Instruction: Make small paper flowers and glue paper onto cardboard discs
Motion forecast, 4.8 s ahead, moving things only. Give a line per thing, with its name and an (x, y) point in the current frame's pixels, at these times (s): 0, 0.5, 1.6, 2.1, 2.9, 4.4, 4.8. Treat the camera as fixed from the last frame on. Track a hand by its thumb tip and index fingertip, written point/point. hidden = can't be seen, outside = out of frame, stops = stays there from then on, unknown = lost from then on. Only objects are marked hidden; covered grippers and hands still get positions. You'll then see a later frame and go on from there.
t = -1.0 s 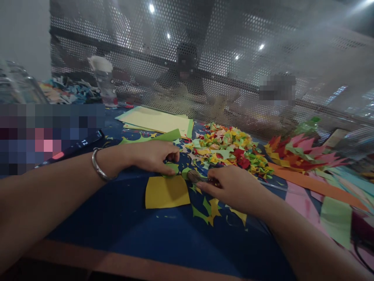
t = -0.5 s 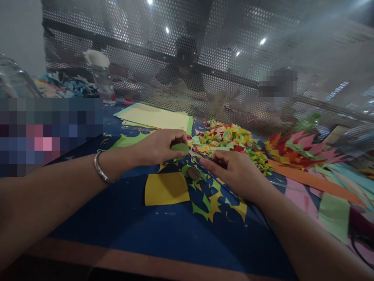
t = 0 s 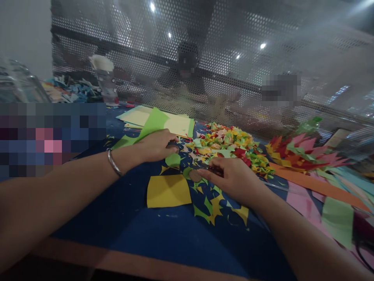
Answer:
small dark thread snips: (215, 169) (214, 157) (246, 136) (253, 136) (265, 135) (253, 141) (253, 139)
larger brown cardboard disc: hidden (198, 150) (231, 138) (238, 137) (248, 136) (239, 140) (239, 140)
green paper sheet with scalloped cut edge: (145, 130) (138, 145) (150, 151) (151, 150) (185, 97) (168, 141) (168, 141)
left hand: (177, 150)/(177, 145) (203, 155)/(199, 147) (163, 143)/(164, 137) (164, 143)/(165, 137) (181, 109)/(180, 108) (173, 131)/(175, 127) (172, 126)/(174, 129)
right hand: (200, 170)/(216, 178) (203, 160)/(211, 164) (234, 137)/(237, 145) unknown

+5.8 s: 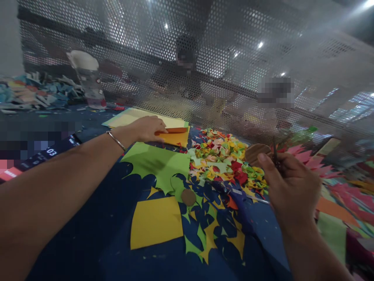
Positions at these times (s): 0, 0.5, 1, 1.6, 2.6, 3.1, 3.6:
small dark thread snips: (275, 155) (273, 158) (267, 155) (276, 158) (215, 179) (222, 174) (215, 176)
larger brown cardboard disc: (257, 155) (255, 156) (250, 157) (256, 155) (198, 185) (202, 181) (198, 184)
large yellow paper sheet: (174, 136) (166, 124) (209, 113) (195, 143) (190, 140) (185, 152) (179, 156)
left hand: (164, 139)/(166, 133) (165, 121)/(164, 122) (189, 92)/(193, 92) (156, 135)/(162, 131) (167, 145)/(174, 139) (167, 131)/(170, 141) (149, 112)/(170, 135)
right hand: (260, 156)/(261, 163) (258, 157)/(260, 162) (253, 158)/(254, 166) (257, 155)/(263, 166) (203, 182)/(208, 188) (209, 178)/(215, 187) (202, 182)/(207, 188)

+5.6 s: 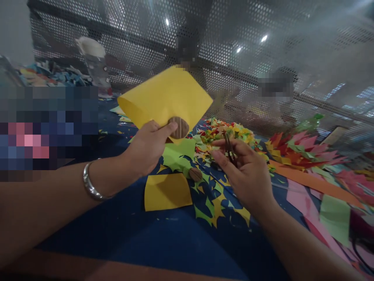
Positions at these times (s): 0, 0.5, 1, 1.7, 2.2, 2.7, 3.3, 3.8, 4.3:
small dark thread snips: (230, 149) (216, 159) (212, 162) (209, 168) (204, 173) (211, 164) (205, 166) (207, 167) (219, 157)
larger brown cardboard disc: hidden (191, 151) (196, 155) (192, 164) (183, 186) stops
smaller brown cardboard disc: (196, 175) (196, 175) hidden hidden (195, 174) (200, 158) (195, 160) (195, 159) (192, 154)
large yellow paper sheet: hidden (186, 127) (180, 132) (174, 128) (172, 124) (173, 135) (173, 134) (163, 134) (160, 132)
right hand: (214, 152)/(214, 146) (203, 162)/(203, 150) (201, 167)/(201, 148) (195, 176)/(195, 159) (199, 180)/(195, 174) (201, 166)/(202, 152) (200, 169)/(197, 155) (202, 170)/(198, 155) (207, 158)/(209, 156)

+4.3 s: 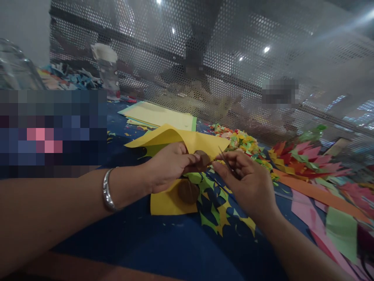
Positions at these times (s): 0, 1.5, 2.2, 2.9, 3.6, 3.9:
small dark thread snips: (228, 164) (232, 161) (216, 181) (218, 204) (218, 204) (221, 208)
smaller brown cardboard disc: (200, 160) (174, 124) (168, 141) hidden hidden hidden
large yellow paper sheet: (178, 139) (174, 38) (182, 123) (176, 126) stops
small green paper circle: (187, 168) (187, 168) (187, 168) (189, 165) (195, 151) (206, 163)
left hand: (206, 162)/(199, 166) (185, 118)/(183, 122) (178, 142)/(177, 143) (191, 170)/(193, 164) (194, 151)/(194, 143) (207, 164)/(206, 161)
right hand: (214, 164)/(216, 162) (217, 160)/(216, 166) (207, 182)/(209, 183) (218, 211)/(223, 208) (211, 209)/(218, 202) (216, 180)/(213, 169)

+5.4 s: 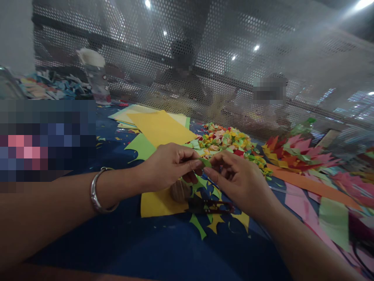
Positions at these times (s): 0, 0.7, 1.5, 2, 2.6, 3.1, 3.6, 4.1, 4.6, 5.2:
small green paper circle: (205, 162) (205, 159) (207, 169) (206, 169) (204, 165) (201, 170) (198, 164) (202, 166) (201, 166) (198, 172)
left hand: (204, 164)/(202, 172) (206, 162)/(209, 158) (206, 177)/(211, 162) (203, 175)/(208, 160) (201, 171)/(201, 168) (200, 178)/(200, 175) (205, 157)/(199, 157) (206, 160)/(206, 161) (208, 162)/(205, 166) (201, 165)/(199, 168)
right hand: (206, 171)/(212, 172) (207, 167)/(212, 172) (211, 178)/(217, 182) (213, 178)/(219, 181) (210, 173)/(216, 177) (207, 175)/(210, 180) (204, 174)/(200, 172) (207, 170)/(207, 169) (207, 172)/(207, 175) (206, 177)/(201, 177)

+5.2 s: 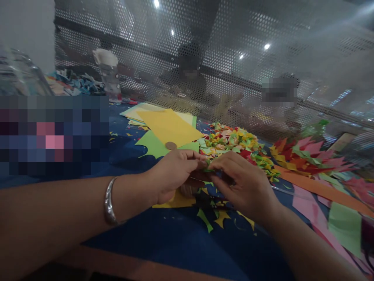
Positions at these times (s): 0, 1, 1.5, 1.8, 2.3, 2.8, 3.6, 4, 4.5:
left hand: (209, 162)/(208, 164) (211, 164)/(214, 168) (217, 178)/(216, 176) (212, 169)/(214, 171) (215, 167)/(215, 175) (207, 168)/(213, 176) (219, 173)/(209, 181) (221, 176)/(212, 184) (217, 174)/(213, 183)
right hand: (214, 173)/(209, 173) (216, 171)/(217, 175) (214, 171)/(221, 177) (214, 168)/(219, 173) (215, 168)/(219, 173) (215, 167)/(218, 168) (213, 171)/(220, 170) (216, 169)/(222, 169) (218, 168)/(223, 172)

